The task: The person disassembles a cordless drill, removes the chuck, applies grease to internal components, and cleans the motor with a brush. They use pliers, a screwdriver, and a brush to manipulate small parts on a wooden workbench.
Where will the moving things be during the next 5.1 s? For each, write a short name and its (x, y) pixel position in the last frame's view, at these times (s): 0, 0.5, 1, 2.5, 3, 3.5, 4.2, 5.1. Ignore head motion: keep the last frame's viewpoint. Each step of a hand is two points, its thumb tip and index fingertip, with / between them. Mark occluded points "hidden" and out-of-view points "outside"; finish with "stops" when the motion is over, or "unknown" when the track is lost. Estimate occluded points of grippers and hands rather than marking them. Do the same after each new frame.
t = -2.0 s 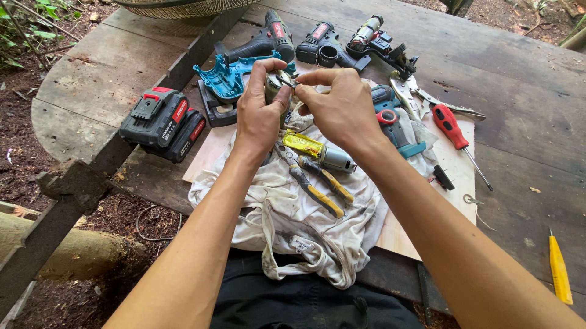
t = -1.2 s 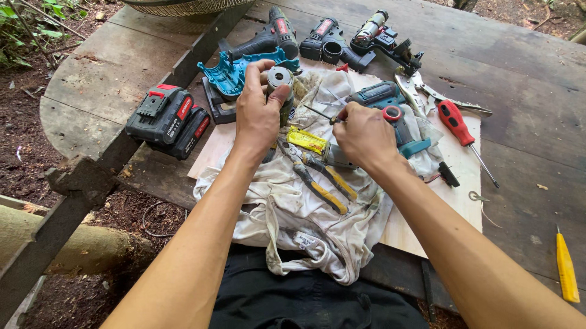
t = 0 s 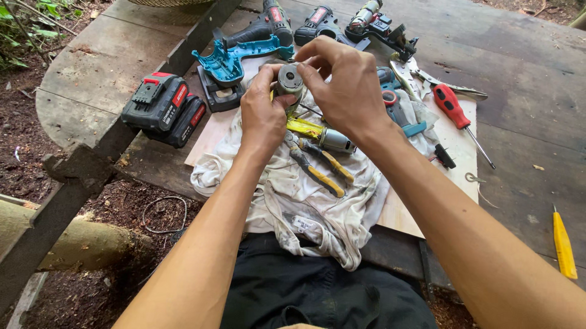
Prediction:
left hand: (288, 96)/(287, 70) (291, 92)/(291, 68) (285, 92)/(294, 64) (290, 99)/(298, 65) (292, 98)/(294, 66) (289, 97)/(292, 67) (289, 96)/(290, 68) (280, 91)/(285, 63)
right hand: (301, 65)/(301, 56) (291, 82)/(299, 77) (296, 82)/(307, 76) (301, 88)/(310, 79) (294, 80)/(302, 74) (291, 80)/(302, 76) (291, 83)/(298, 76) (286, 77)/(283, 67)

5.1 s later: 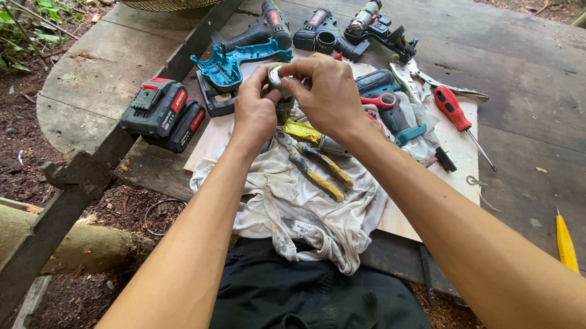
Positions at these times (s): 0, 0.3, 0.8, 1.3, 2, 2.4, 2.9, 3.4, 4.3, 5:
small black and yellow screwdriver: (332, 126) (332, 126) (332, 126) (332, 126) (323, 115) (330, 93) (323, 90) (321, 90) (305, 86) (307, 85)
right hand: (283, 80)/(281, 70) (288, 80)/(293, 75) (295, 76)/(296, 67) (294, 62)/(293, 57) (320, 118)/(331, 110) (327, 101)/(342, 91) (317, 88)/(308, 76) (315, 86)/(306, 75) (314, 84)/(304, 82) (320, 85)/(310, 79)

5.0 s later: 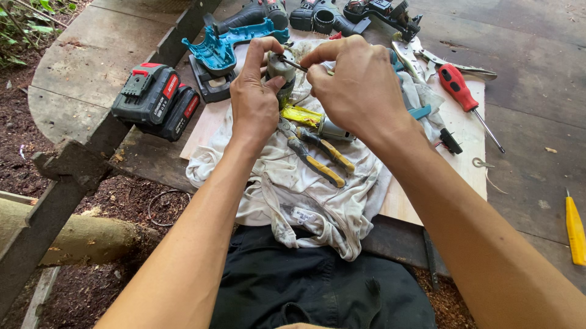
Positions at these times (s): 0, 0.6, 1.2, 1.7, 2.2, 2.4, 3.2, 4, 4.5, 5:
drill chuck and gearbox assembly: (281, 69) (283, 70) (282, 70) (280, 66) (275, 70) (275, 70) (291, 80) (282, 100) (277, 98) (272, 98)
small black and yellow screwdriver: (304, 69) (312, 71) (291, 63) (308, 61) (331, 84) (332, 93) (321, 107) stops
left hand: (281, 77)/(278, 50) (282, 80)/(280, 50) (283, 80)/(280, 50) (277, 78)/(271, 41) (283, 81)/(269, 54) (286, 82)/(267, 53) (288, 93)/(299, 65) (286, 101)/(303, 91) (290, 128)/(289, 90) (282, 138)/(272, 112)
right hand: (318, 69)/(308, 63) (311, 66)/(304, 58) (303, 68)/(299, 64) (315, 66)/(313, 51) (333, 93)/(330, 72) (332, 94)/(328, 82) (340, 126)/(332, 101) (330, 141)/(329, 111) (335, 138)/(335, 109) (337, 136)/(339, 109)

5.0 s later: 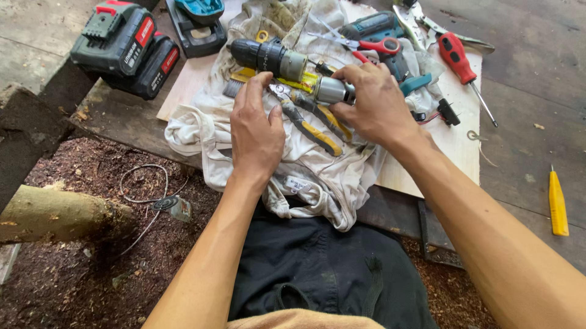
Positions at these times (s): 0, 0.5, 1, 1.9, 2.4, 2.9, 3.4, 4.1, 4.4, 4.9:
silver motor with wired trigger switch: (333, 90) (334, 87) (326, 79) (325, 79) (324, 88) (320, 84) (319, 89) (317, 102) (320, 97) (324, 90)
left hand: (276, 106)/(267, 75) (329, 103)/(312, 58) (311, 68)/(319, 77) (297, 68)/(323, 85) (300, 73)/(323, 87) (292, 69)/(320, 85) (291, 76)/(317, 91) (294, 87)/(314, 104) (303, 100)/(316, 102) (297, 104)/(290, 91)
right hand: (335, 106)/(339, 77) (328, 103)/(333, 70) (324, 104)/(339, 43) (324, 100)/(336, 53) (395, 19)/(384, 20) (395, 58)/(380, 49) (351, 73)/(349, 70) (271, 59)/(267, 49) (244, 74)/(248, 69) (238, 79)/(235, 78)

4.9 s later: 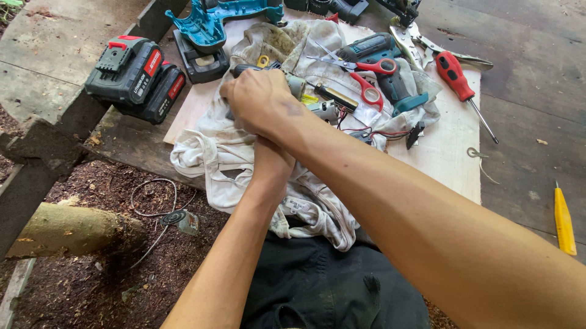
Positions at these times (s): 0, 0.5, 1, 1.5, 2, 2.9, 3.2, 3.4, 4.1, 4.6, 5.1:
silver motor with wired trigger switch: (320, 111) (316, 111) (320, 106) (307, 119) (313, 116) (366, 86) (386, 64) (407, 65) (443, 94) (429, 123) (414, 128)
yellow-handled paintbrush: hidden hidden hidden (284, 68) (386, 73) (432, 129) (433, 147) (431, 134) (527, 165) (518, 174) (527, 168)
left hand: (295, 125)/(289, 112) (294, 112)/(289, 101) (295, 117)/(292, 110) (295, 106)/(311, 123) (297, 105)/(315, 119) (339, 75)/(365, 87) (359, 52)/(381, 70) (381, 49)/(405, 69) (420, 80)/(437, 95) (412, 103)/(431, 104) (399, 111)/(419, 109)
right hand: (239, 103)/(237, 101) (244, 101)/(242, 102) (237, 81)/(242, 84) (303, 59)/(314, 61) (427, 64)/(409, 70) (439, 113)/(431, 109) (400, 139)/(413, 122) (394, 130)/(418, 99) (505, 125)/(543, 96) (479, 167)/(508, 139) (516, 173)/(519, 159)

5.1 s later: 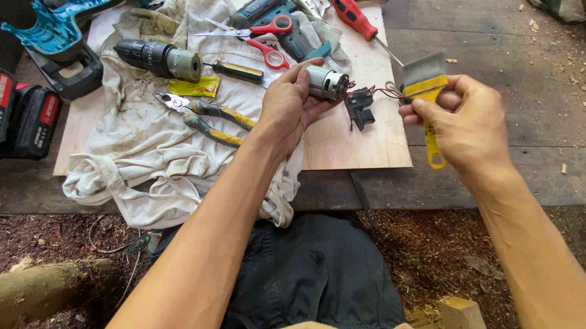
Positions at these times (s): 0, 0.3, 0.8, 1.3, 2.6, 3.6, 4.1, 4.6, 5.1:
yellow-handled paintbrush: (428, 94) (404, 97) (386, 99) (388, 88) (390, 97) (370, 107) (369, 118) (377, 83) (380, 72)
left hand: (304, 69)/(325, 62) (304, 75)/(323, 66) (300, 74)/(321, 77) (301, 75)/(321, 78) (310, 76)/(325, 78) (310, 78)/(324, 78) stops
right hand: (422, 102)/(423, 87) (410, 109)/(405, 104) (397, 110)/(392, 105) (403, 101)/(401, 98) (410, 102)/(409, 104) (392, 113)/(390, 111) (401, 119)/(399, 125) (405, 86)/(402, 82) (416, 84)/(419, 74)

